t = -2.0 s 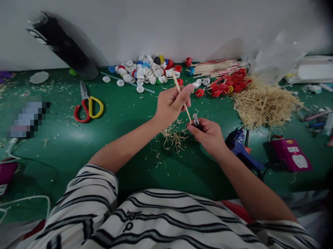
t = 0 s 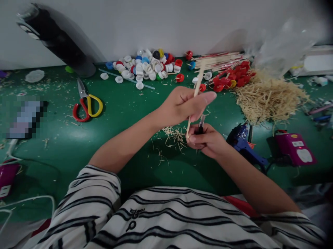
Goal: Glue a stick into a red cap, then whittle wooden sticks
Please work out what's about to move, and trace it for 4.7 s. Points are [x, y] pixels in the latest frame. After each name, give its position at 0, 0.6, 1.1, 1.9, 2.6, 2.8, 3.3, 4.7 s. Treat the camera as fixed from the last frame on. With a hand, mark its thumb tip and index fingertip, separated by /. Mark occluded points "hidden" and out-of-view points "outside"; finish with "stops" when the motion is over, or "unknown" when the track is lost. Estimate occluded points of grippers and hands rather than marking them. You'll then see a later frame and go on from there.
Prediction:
thin wooden stick: [195, 100] [188, 101] [182, 94] [175, 88] [186, 97] [190, 99] [184, 98] [176, 96]
black craft knife: [201, 127] [220, 120] [202, 121] [198, 120] [206, 116] [208, 116] [210, 115] [205, 118]
left hand: [220, 92]/[191, 121] [188, 69]/[194, 102] [180, 69]/[186, 101] [173, 67]/[181, 94] [202, 90]/[188, 103] [203, 105]/[193, 108] [204, 100]/[193, 108] [193, 79]/[189, 94]
right hand: [189, 138]/[190, 137] [203, 121]/[203, 123] [193, 121]/[195, 114] [198, 123]/[184, 113] [202, 117]/[201, 104] [204, 117]/[204, 102] [205, 116]/[206, 103] [199, 119]/[198, 115]

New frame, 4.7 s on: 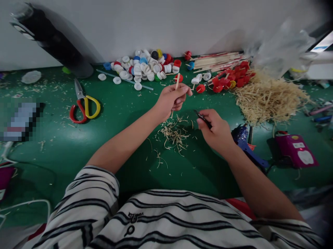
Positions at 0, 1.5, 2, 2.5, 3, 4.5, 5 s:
black craft knife: [204, 120] [197, 124] [187, 115] [186, 112] [184, 112] [184, 110] [185, 115]
left hand: [192, 79]/[188, 95] [182, 63]/[172, 96] [194, 74]/[176, 93] [193, 74]/[177, 93] [190, 71]/[174, 95] [181, 66]/[170, 90] [176, 66]/[168, 90]
right hand: [198, 120]/[197, 116] [190, 125]/[190, 123] [185, 115]/[186, 114] [182, 111]/[185, 112] [180, 112]/[183, 112] [181, 110]/[184, 108] [180, 114]/[184, 112]

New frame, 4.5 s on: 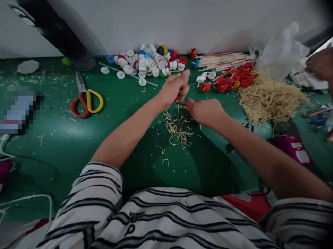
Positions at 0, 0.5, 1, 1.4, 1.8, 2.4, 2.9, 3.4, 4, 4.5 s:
black craft knife: [189, 108] [190, 113] [189, 116] [190, 115] [190, 110] [189, 115] [190, 112] [187, 111] [189, 117] [188, 111]
left hand: [193, 62]/[179, 87] [187, 62]/[177, 86] [187, 66]/[178, 87] [188, 66]/[181, 86] [190, 62]/[182, 86] [189, 69]/[181, 86] [189, 67]/[182, 86] [185, 66]/[181, 86] [189, 67]/[181, 86] [193, 61]/[185, 90]
right hand: [187, 107]/[189, 106] [185, 112]/[188, 110] [187, 115]/[188, 113] [187, 115]/[189, 113] [186, 109]/[190, 108] [187, 115]/[189, 113] [187, 111]/[190, 109] [183, 111]/[186, 109] [186, 116]/[188, 114] [184, 110]/[187, 108]

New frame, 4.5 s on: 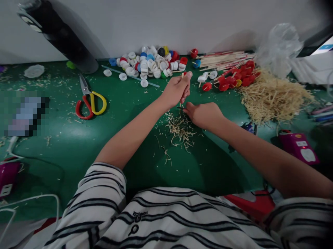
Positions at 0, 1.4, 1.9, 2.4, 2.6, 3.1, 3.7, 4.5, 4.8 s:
black craft knife: [189, 111] [195, 116] [196, 114] [195, 112] [194, 111] [191, 112] [193, 111] [191, 113] [191, 112]
left hand: [194, 62]/[186, 91] [196, 69]/[188, 91] [190, 70]/[189, 85] [187, 78]/[191, 81] [190, 76]/[193, 87] [188, 78]/[189, 90] [188, 80]/[186, 90] [191, 84]/[186, 97] [190, 80]/[182, 96]
right hand: [186, 110]/[189, 108] [195, 114]/[198, 116] [196, 116]/[195, 114] [194, 112]/[189, 111] [191, 110]/[187, 109] [188, 111]/[183, 108] [193, 110]/[188, 110] [190, 113]/[184, 110] [189, 113]/[184, 110]

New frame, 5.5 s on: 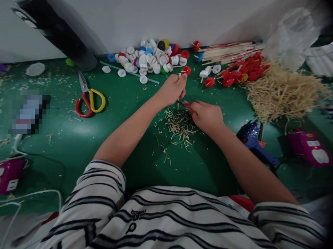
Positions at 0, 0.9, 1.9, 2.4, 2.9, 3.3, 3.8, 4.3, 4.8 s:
black craft knife: [191, 107] [192, 116] [190, 114] [191, 111] [191, 115] [191, 109] [191, 112] [191, 116] [191, 112]
left hand: [188, 71]/[183, 92] [184, 73]/[178, 90] [194, 71]/[181, 93] [198, 73]/[181, 95] [197, 74]/[180, 95] [198, 75]/[180, 94] [195, 76]/[177, 92] [194, 74]/[178, 93] [192, 75]/[179, 93]
right hand: [188, 106]/[186, 109] [194, 116]/[188, 115] [191, 115]/[185, 112] [190, 111]/[187, 111] [191, 115]/[186, 114] [190, 109]/[186, 109] [191, 112]/[186, 112] stops

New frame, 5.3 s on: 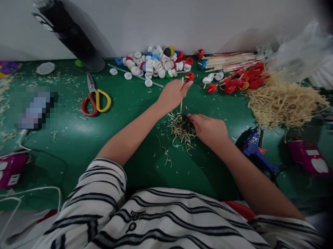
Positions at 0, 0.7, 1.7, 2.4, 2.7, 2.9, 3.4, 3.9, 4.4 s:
black craft knife: [193, 120] [193, 118] [192, 119] [193, 116] [193, 117] [194, 119] [200, 122] [200, 118] [197, 113]
left hand: [195, 81]/[182, 98] [193, 81]/[182, 98] [189, 82]/[183, 99] [189, 82]/[186, 98] [190, 83]/[185, 98] [191, 85]/[186, 100] [196, 89]/[189, 102] [194, 85]/[187, 102] [194, 88]/[184, 98]
right hand: [195, 121]/[189, 118] [192, 117]/[186, 116] [192, 118]/[186, 117] [192, 115]/[187, 115] [194, 117]/[188, 116] [194, 119]/[188, 117] [200, 122]/[196, 122] [199, 116]/[194, 114] [195, 111]/[191, 113]

